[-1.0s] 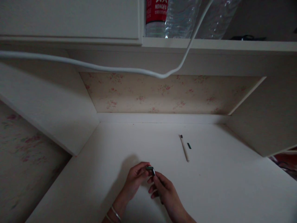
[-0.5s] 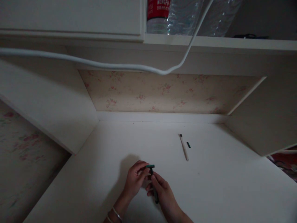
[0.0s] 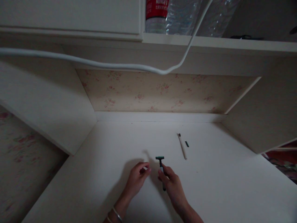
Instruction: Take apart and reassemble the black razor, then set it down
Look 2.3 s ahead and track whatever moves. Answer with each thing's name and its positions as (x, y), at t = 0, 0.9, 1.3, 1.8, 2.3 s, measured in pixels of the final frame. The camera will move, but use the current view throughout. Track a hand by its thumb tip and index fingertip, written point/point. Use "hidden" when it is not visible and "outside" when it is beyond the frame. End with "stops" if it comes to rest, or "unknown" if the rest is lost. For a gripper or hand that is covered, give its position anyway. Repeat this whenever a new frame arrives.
black razor: (162, 170) (176, 142) stops
right hand: (159, 170)/(157, 165) (175, 142)/(176, 143) (182, 149)/(180, 148) (184, 148)/(182, 147) (177, 151)/(175, 151)

